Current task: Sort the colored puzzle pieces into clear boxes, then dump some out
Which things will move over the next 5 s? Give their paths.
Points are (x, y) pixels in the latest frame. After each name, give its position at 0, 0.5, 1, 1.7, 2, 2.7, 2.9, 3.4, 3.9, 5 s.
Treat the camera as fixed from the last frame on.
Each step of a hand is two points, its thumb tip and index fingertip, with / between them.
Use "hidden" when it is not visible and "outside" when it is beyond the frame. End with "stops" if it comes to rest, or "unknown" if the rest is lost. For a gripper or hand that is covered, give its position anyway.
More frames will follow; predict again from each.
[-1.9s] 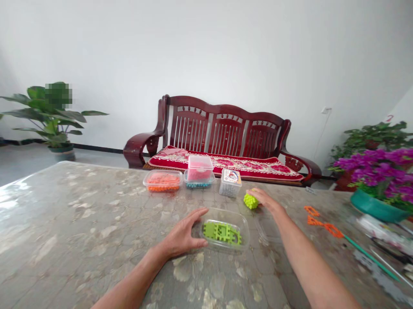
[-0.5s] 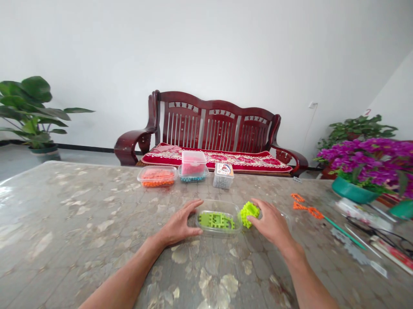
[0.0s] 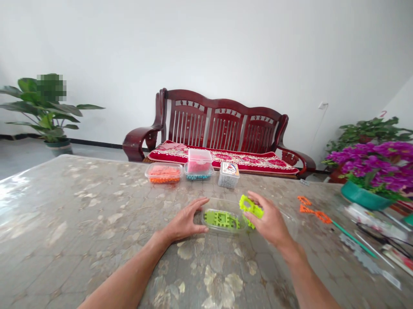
stack of lime green puzzle pieces: (250, 220) (250, 220) (252, 218) (253, 216) (254, 215) (252, 217) (251, 217) (250, 219) (254, 220) (263, 238)
lime green square puzzle piece: (250, 206) (216, 210) (211, 216) stops
lime green square puzzle piece: hidden hidden hidden hidden hidden (240, 210) (236, 210) (224, 215) stops
right hand: (247, 212)/(248, 193) (220, 219)/(213, 198) (240, 223)/(233, 204) (257, 221)/(253, 203) (262, 218)/(254, 203) (245, 217)/(233, 200) (241, 218)/(230, 201) (248, 207)/(242, 196) (257, 222)/(252, 204) (284, 265)/(281, 248)

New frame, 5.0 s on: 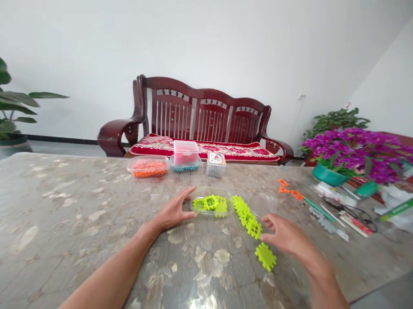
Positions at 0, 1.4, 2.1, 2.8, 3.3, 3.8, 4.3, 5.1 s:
stack of lime green puzzle pieces: (247, 217) (247, 217) (242, 209) (232, 195) (231, 191) (228, 187) stops
lime green puzzle piece: hidden hidden hidden hidden hidden (241, 189) (212, 201) hidden
right hand: (264, 236)/(262, 223) (242, 206)/(239, 195) (250, 221)/(249, 207) (236, 205)/(234, 189) (235, 200)/(240, 185) (239, 192)/(239, 179) (236, 195)/(227, 184) (236, 193)/(238, 181)

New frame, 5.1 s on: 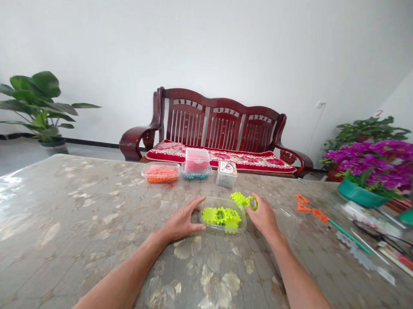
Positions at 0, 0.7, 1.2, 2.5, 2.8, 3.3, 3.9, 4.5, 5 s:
lime green open puzzle piece: (252, 203) (229, 217) (226, 218) (231, 217) hidden hidden hidden hidden hidden
lime green open puzzle piece: hidden hidden hidden hidden (250, 201) (228, 212) (224, 213) hidden hidden
right hand: (248, 206)/(251, 194) (228, 217)/(223, 217) (228, 213)/(223, 215) (244, 210)/(247, 197) (247, 206)/(250, 194) (230, 215)/(224, 203) (247, 206)/(248, 197) (244, 205)/(247, 195) (244, 202)/(246, 191)

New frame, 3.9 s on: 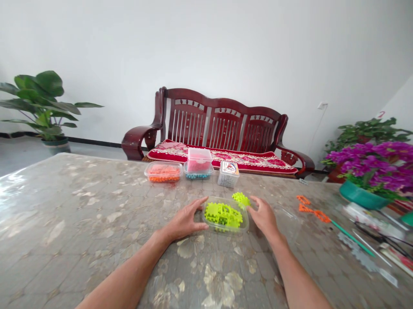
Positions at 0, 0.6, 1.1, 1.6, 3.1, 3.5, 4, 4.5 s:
lime green triangular puzzle piece: hidden (248, 201) (248, 198) (232, 213) (232, 218) hidden hidden hidden
lime green triangular puzzle piece: hidden hidden hidden hidden (241, 192) (211, 209) (211, 209) hidden
right hand: (249, 205)/(249, 197) (246, 205)/(248, 195) (246, 202)/(248, 191) (234, 219)/(229, 200) (241, 198)/(243, 187) (215, 213)/(210, 206) (239, 194)/(234, 190) (238, 203)/(244, 193)

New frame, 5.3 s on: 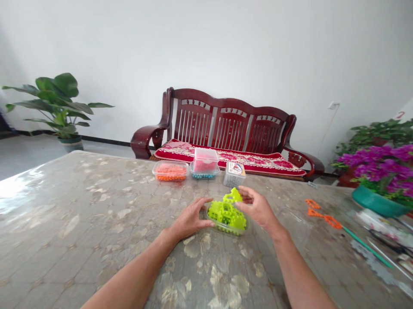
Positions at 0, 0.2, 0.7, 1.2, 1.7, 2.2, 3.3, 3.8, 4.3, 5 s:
clear plastic lid: (292, 229) (292, 229) (292, 229) (292, 229) (292, 229) (289, 228) (261, 204) (231, 209) stops
stack of lime green puzzle pieces: (233, 197) (227, 202) (226, 209) (226, 212) (226, 211) (226, 211) (226, 211) hidden hidden hidden
left hand: (214, 226)/(213, 200) (214, 225)/(211, 195) (215, 225)/(216, 203) (215, 225)/(215, 206) (213, 222)/(212, 207) (213, 222)/(212, 208) (207, 207)/(211, 198) (209, 211)/(212, 194) (207, 206)/(211, 195) (206, 206)/(213, 194)
right hand: (235, 204)/(236, 188) (230, 210)/(227, 193) (240, 211)/(232, 205) (238, 213)/(229, 212) (272, 212)/(269, 204) (293, 223)/(291, 219) (272, 208)/(275, 204) (253, 213)/(252, 201) (245, 210)/(244, 197) (243, 211)/(240, 200)

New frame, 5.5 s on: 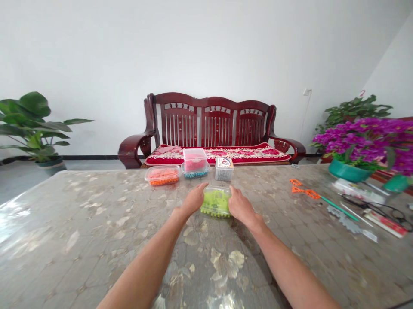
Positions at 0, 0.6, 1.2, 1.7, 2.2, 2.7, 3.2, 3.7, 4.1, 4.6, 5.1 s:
clear plastic box: (216, 203) (217, 204) (218, 204) (230, 201) (241, 204) (242, 201) (252, 195) (258, 193) (264, 191) (268, 191) (272, 191)
clear plastic lid: (216, 195) (217, 197) (218, 198) (231, 195) (243, 198) (244, 195) (253, 189) (259, 187) (264, 186) (268, 186) (272, 186)
left hand: (201, 193)/(209, 183) (202, 194)/(208, 186) (204, 194)/(208, 186) (217, 198)/(214, 190) (225, 208)/(229, 204) (221, 214)/(230, 203) (222, 213)/(230, 210) (223, 213)/(230, 212) stops
right hand: (233, 198)/(230, 189) (234, 199)/(230, 189) (233, 195)/(232, 186) (248, 193)/(250, 187) (253, 200)/(256, 189) (237, 206)/(237, 198) (252, 199)/(252, 193) (261, 202)/(259, 192) (264, 195)/(267, 183) (253, 187)/(250, 177) (251, 189)/(249, 178)

